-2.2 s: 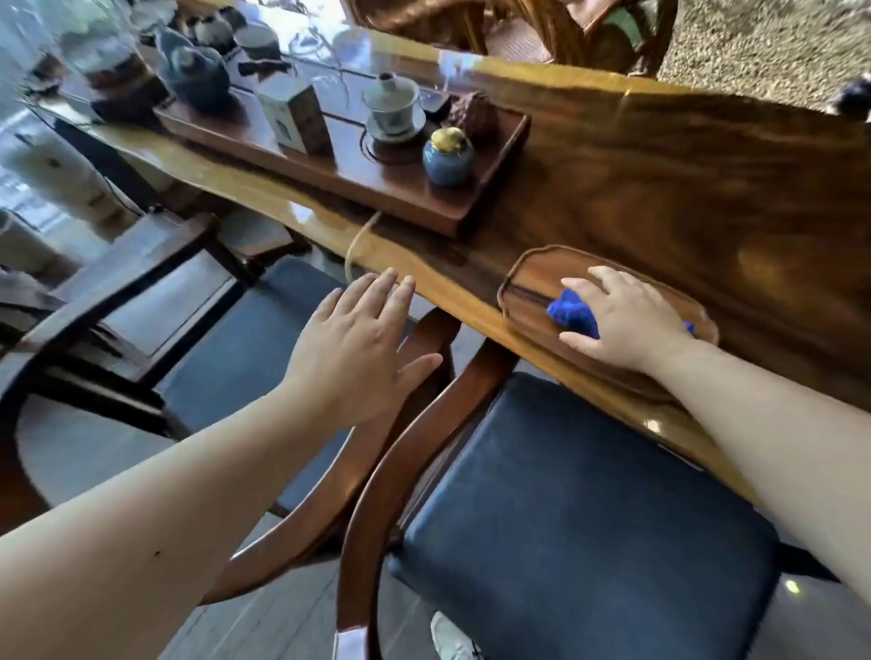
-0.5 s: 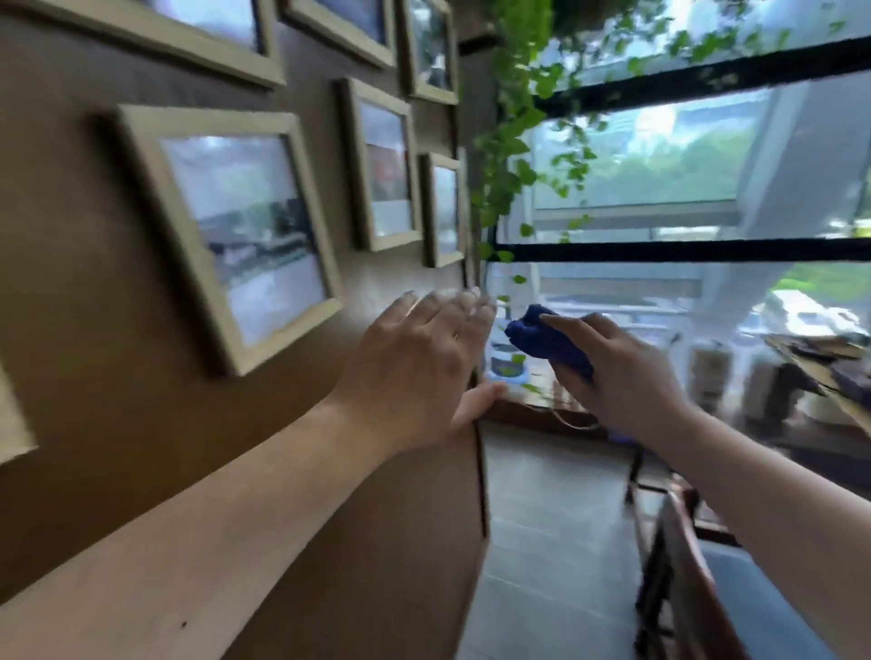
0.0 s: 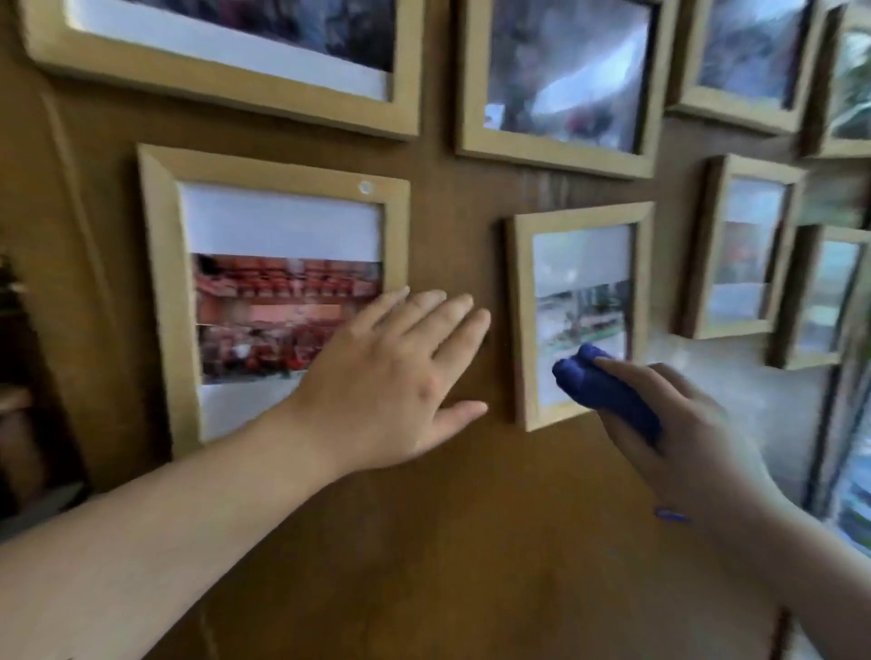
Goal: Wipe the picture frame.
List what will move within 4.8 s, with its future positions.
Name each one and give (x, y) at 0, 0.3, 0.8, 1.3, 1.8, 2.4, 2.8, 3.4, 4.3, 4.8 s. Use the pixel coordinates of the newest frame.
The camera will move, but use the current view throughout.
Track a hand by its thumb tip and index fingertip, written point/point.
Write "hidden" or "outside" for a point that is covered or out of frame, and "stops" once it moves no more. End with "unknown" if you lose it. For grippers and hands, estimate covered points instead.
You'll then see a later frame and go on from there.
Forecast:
blue rag: (603, 389) (465, 329) (232, 198) (243, 352) (257, 383) (267, 394) (335, 390) (361, 203) outside outside
left hand: (482, 398)/(469, 310) (278, 324)/(261, 222) (179, 262)/(163, 151) (158, 226)/(164, 148) (151, 223)/(166, 151) (154, 231)/(165, 152) (151, 229)/(161, 149) (151, 230)/(148, 133) (137, 56)/outside (141, 66)/outside
right hand: (603, 419)/(595, 361) (464, 361)/(454, 297) (258, 241)/(235, 155) (269, 387)/(230, 350) (284, 424)/(225, 383) (295, 408)/(254, 385) (353, 429)/(326, 388) (382, 238)/(359, 187) outside outside

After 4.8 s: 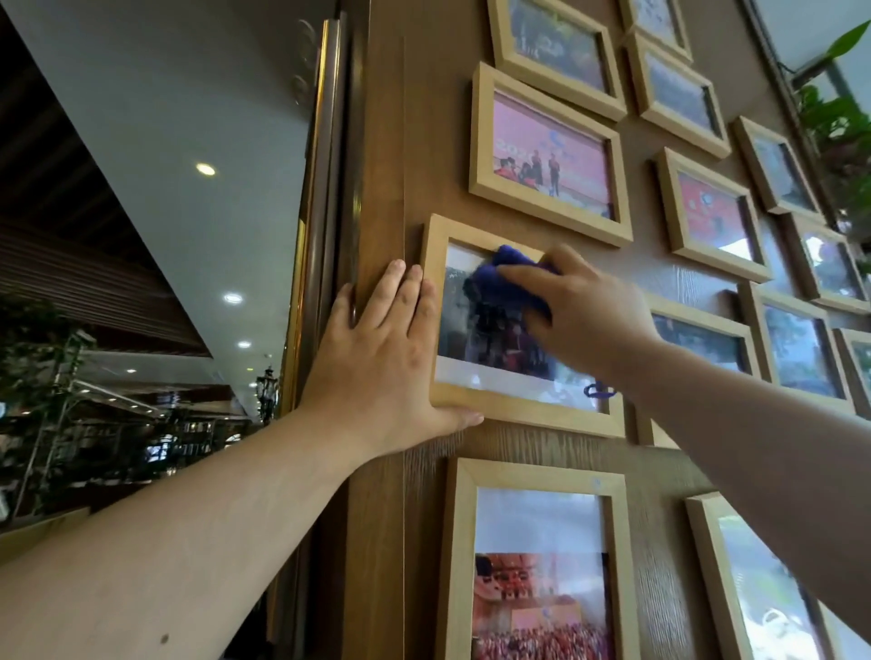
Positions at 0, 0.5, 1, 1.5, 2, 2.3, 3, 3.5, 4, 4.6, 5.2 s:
blue rag: (506, 280) (550, 307) (585, 333) (513, 373) (599, 381) (641, 346) (721, 350) (680, 341) (690, 365) (715, 404) (819, 445)
left hand: (487, 409)/(425, 275) (490, 409)/(425, 273) (488, 409)/(422, 274) (489, 408)/(423, 278) (489, 407)/(422, 276) (529, 410)/(474, 277) (714, 426)/(665, 322) (714, 445)/(655, 330) (701, 443)/(655, 328) (696, 441)/(651, 329) (708, 440)/(654, 331)
right hand: (523, 308)/(503, 260) (568, 332)/(551, 290) (599, 351)/(588, 309) (535, 399)/(500, 357) (623, 409)/(598, 371) (664, 377)/(639, 336) (737, 370)/(719, 336) (695, 363)/(677, 329) (702, 396)/(687, 353) (725, 426)/(701, 388) (833, 471)/(805, 426)

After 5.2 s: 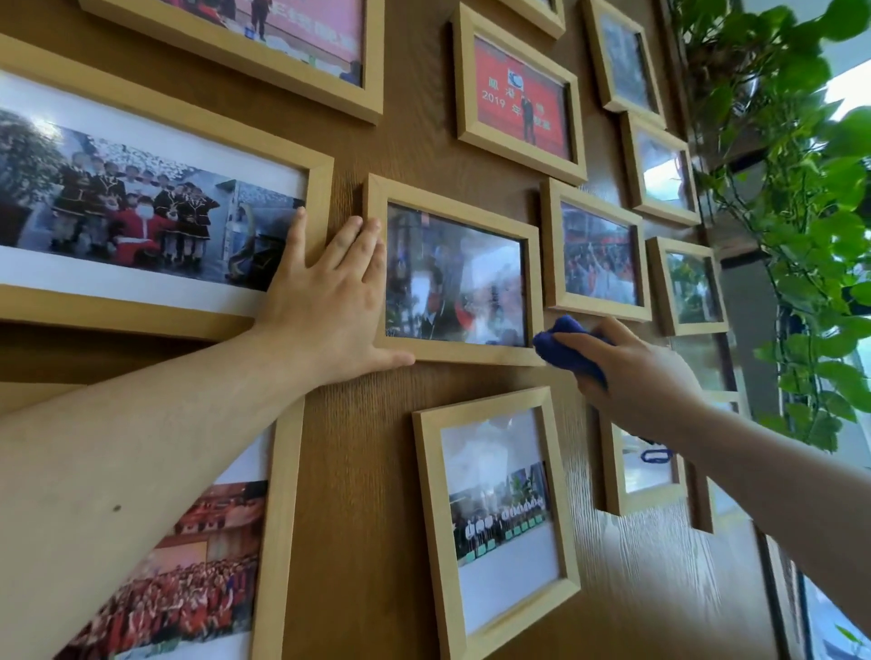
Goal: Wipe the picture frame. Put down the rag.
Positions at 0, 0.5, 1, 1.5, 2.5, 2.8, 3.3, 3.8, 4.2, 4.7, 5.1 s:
blue rag: (566, 348) (526, 435) (477, 475) (480, 521) (498, 585) (548, 562) (503, 608) (567, 579) (580, 634) outside hidden
left hand: (426, 348)/(380, 224) (465, 490)/(462, 383) (446, 499)/(458, 402) (450, 496)/(458, 402) (451, 484)/(454, 401) (451, 483)/(454, 401) (448, 485)/(454, 403) (450, 482)/(455, 401) (450, 583)/(458, 470) outside unknown
right hand: (574, 373)/(558, 329) (540, 465)/(524, 419) (486, 512)/(469, 456) (492, 559)/(473, 497) (512, 631)/(487, 564) (560, 602)/(541, 547) (528, 642)/(490, 593) (590, 609)/(553, 561) outside/(570, 591) outside unknown

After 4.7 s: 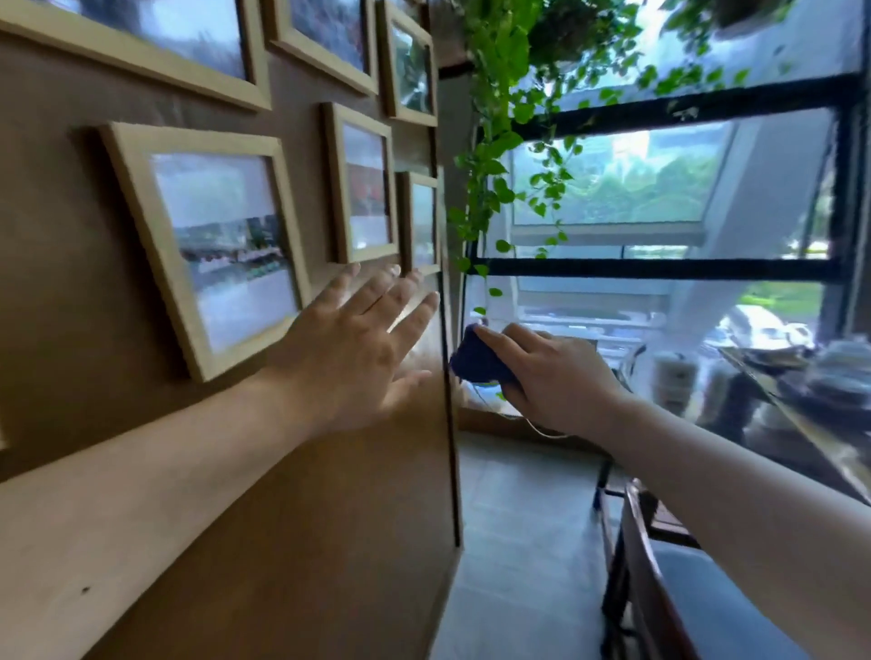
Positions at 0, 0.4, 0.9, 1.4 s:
blue rag: (479, 358) (653, 410) outside outside
left hand: (427, 373)/(424, 292) (612, 424)/(597, 364) (869, 571)/outside outside
right hand: (503, 380)/(481, 326) (674, 438)/(658, 382) outside outside

